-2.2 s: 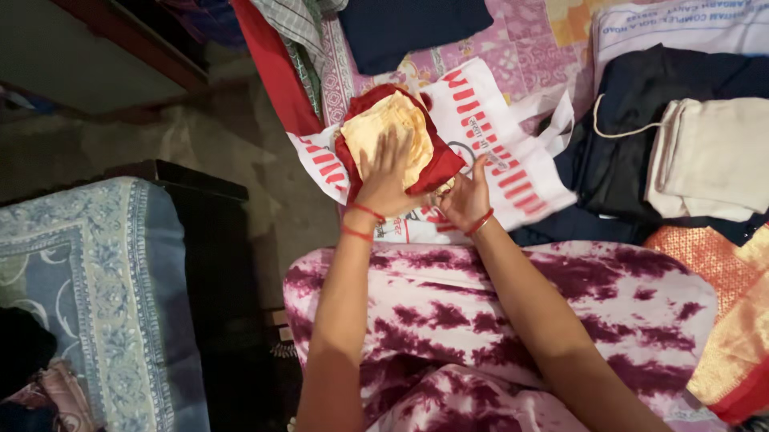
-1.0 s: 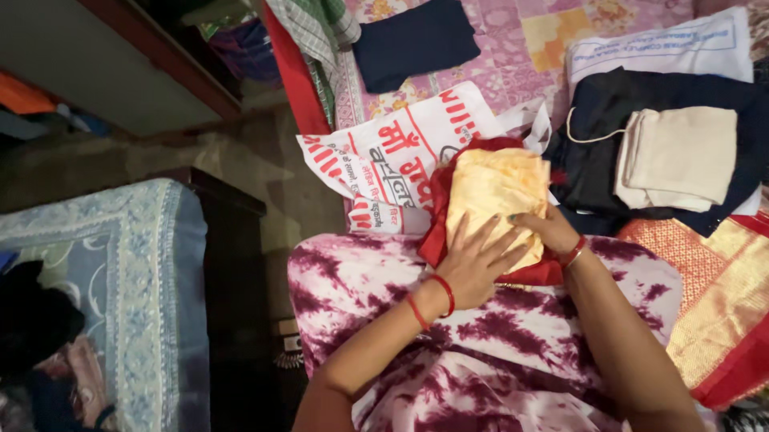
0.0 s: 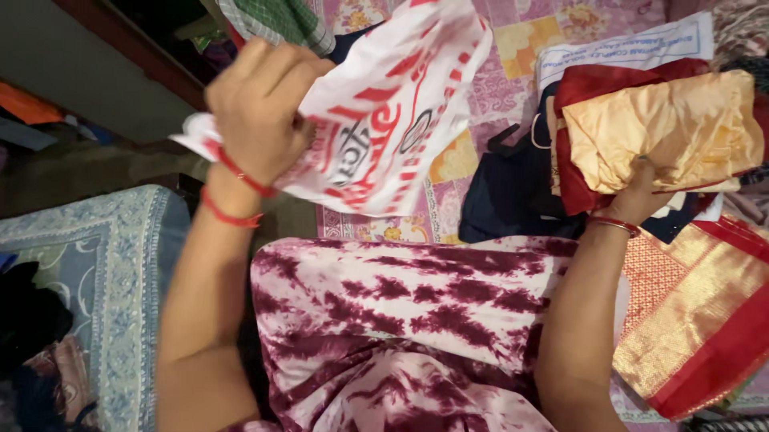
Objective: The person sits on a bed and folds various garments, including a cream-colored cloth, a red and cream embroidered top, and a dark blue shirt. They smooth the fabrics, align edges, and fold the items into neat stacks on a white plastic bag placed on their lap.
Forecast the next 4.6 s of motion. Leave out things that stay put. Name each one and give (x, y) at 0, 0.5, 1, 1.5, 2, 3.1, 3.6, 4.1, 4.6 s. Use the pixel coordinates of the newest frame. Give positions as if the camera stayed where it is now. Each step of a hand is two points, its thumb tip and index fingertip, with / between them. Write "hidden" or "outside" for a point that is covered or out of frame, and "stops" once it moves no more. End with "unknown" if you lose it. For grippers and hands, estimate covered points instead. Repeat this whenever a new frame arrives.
stack of folded yellow and red garments: (655, 132) (671, 151) (657, 144) (557, 133) (599, 138) (631, 134) (635, 126) (487, 200) (517, 157)
white shopping bag with red print: (379, 114) (399, 100) (409, 93) (424, 110) (445, 67) (391, 104) (412, 100) (431, 80) (421, 70)
right hand: (641, 159)/(678, 146) (654, 174)/(689, 169) (652, 169)/(682, 159) (559, 156)/(583, 136) (589, 159)/(620, 142) (623, 164)/(655, 145) (636, 162)/(644, 135) (515, 198)/(502, 177) (552, 165)/(532, 148)

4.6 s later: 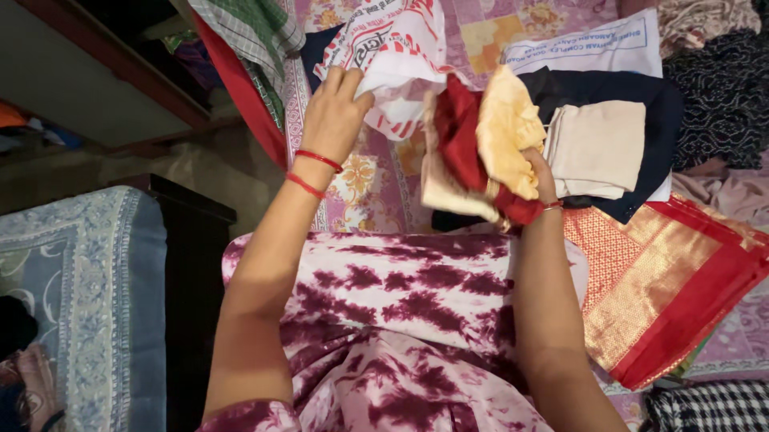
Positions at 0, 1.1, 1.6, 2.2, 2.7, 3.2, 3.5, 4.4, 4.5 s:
stack of folded yellow and red garments: (487, 144) (506, 136) (490, 151) (477, 143) (456, 140) (463, 179) (463, 166) hidden hidden
white shopping bag with red print: (390, 54) (416, 55) (413, 50) (423, 64) (425, 47) (462, 50) (462, 73) (400, 90) (401, 86)
left hand: (366, 110)/(372, 101) (465, 172)/(488, 115) (490, 145)/(492, 132) (439, 124)/(444, 91) (444, 76)/(439, 76) (486, 139)/(486, 96) (417, 157)/(417, 129) (373, 192)/(361, 149) (384, 191)/(382, 150)
right hand: (520, 150)/(500, 135) (510, 150)/(500, 137) (482, 152)/(498, 139) (464, 160)/(482, 140) (461, 163)/(476, 135) (474, 146)/(480, 130) (472, 147)/(480, 134) (412, 144)/(419, 134) (398, 141)/(405, 131)

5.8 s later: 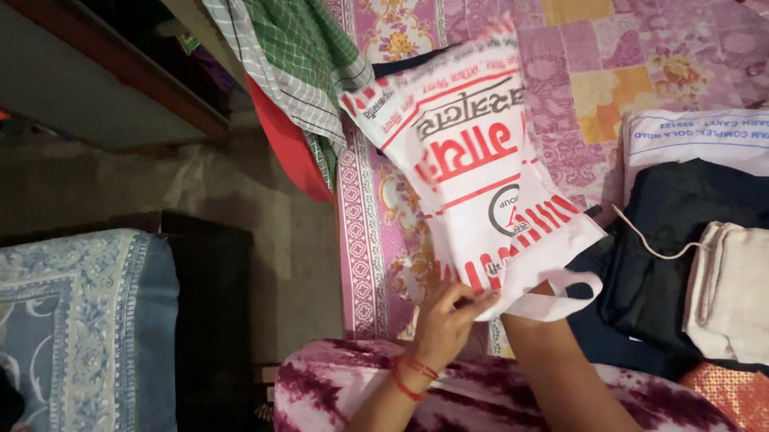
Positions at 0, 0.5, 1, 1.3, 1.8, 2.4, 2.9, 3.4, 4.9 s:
white shopping bag with red print: (471, 168) (468, 171) (512, 206) (545, 266) (577, 279) (569, 282) (636, 370) (636, 370) (623, 344)
folded cream cloth with drawstring: (735, 294) (735, 294) (735, 294) (735, 294) (735, 294) (760, 326) (672, 424) outside (594, 327)
left hand: (472, 308)/(497, 294) (453, 309)/(462, 272) (410, 269)/(414, 258) (460, 320)/(474, 311) (498, 390)/(520, 379) (495, 396)/(508, 380) outside/(665, 422) outside (610, 412)/(617, 384)
right hand: (499, 245)/(498, 226) (507, 183)/(503, 166) (597, 151)/(579, 136) (669, 246)/(651, 212) (704, 338)/(700, 325) outside outside outside (654, 370)/(634, 348)

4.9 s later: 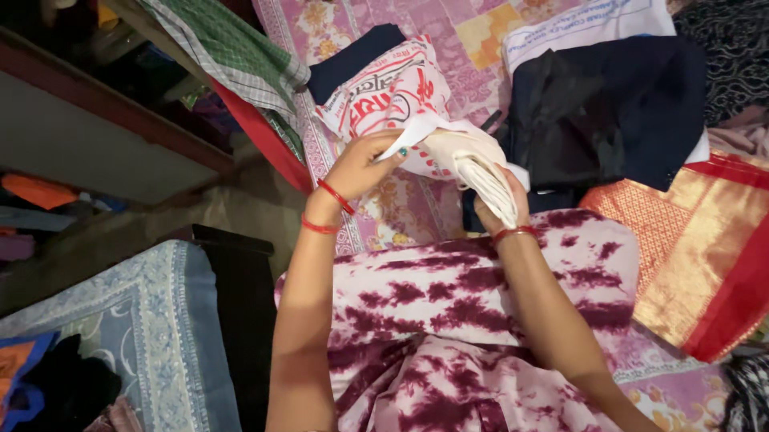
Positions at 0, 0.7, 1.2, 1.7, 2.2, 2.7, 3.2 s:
white shopping bag with red print: (390, 108) (399, 140) (421, 148) (434, 134) (453, 156) (429, 157) (418, 167)
folded cream cloth with drawstring: (475, 168) (495, 177) hidden hidden hidden hidden hidden
left hand: (402, 152)/(409, 139) (450, 165)/(467, 130) (498, 191)/(514, 162) (480, 180)/(498, 140) (504, 268)/(528, 241) (467, 217)/(487, 160) (441, 237)/(442, 233)
right hand: (499, 166)/(481, 157) (505, 191)/(487, 180) (437, 163)/(426, 152) (405, 154)/(401, 139) (404, 188)/(403, 166) (477, 311)/(455, 279) (604, 183)/(628, 166)

